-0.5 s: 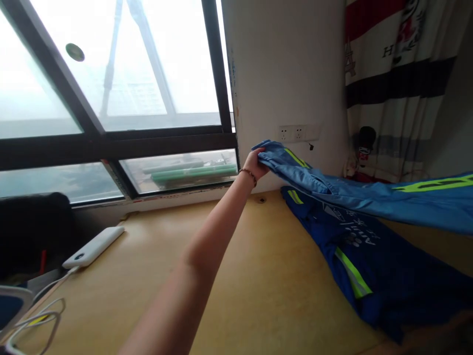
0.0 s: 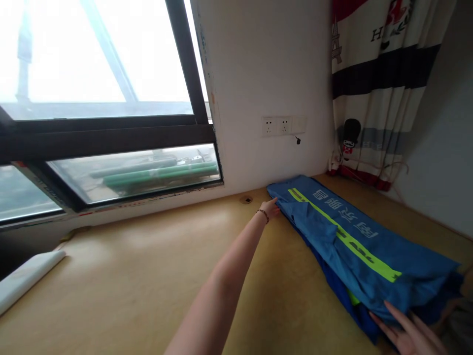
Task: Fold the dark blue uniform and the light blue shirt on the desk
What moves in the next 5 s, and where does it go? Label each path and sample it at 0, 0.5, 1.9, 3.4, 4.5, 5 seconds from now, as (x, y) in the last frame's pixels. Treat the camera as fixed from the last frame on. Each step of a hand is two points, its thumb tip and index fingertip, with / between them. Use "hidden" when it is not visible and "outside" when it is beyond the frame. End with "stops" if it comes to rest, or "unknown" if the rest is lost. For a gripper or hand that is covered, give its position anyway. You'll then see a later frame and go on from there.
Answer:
light blue shirt with neon stripe: (353, 240) (312, 262) stops
left hand: (278, 198)/(277, 200) (281, 264)/(280, 253) outside outside outside outside

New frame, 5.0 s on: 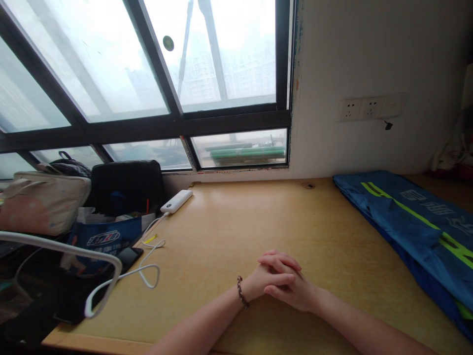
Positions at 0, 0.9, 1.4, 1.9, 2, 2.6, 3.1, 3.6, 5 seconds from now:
left hand: (295, 282)/(298, 273) (295, 282)/(298, 273) (294, 282)/(299, 273) (295, 280)/(300, 272) (295, 280)/(300, 272) (295, 281)/(300, 273) (295, 280)/(300, 272) (295, 279)/(301, 272) (272, 241)/(280, 245)
right hand: (268, 293)/(261, 262) (268, 293)/(261, 263) (268, 293)/(261, 263) (267, 292)/(261, 262) (267, 292)/(261, 262) (267, 291)/(261, 262) (268, 292)/(261, 262) (267, 292)/(261, 262) (318, 216)/(330, 204)

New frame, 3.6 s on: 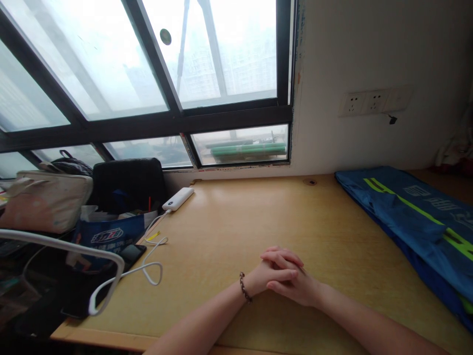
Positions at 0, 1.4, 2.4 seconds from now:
left hand: (298, 275)/(304, 268) (274, 237)/(282, 241) (273, 238)/(276, 243)
right hand: (270, 288)/(264, 259) (321, 212)/(333, 200) (365, 208)/(376, 211)

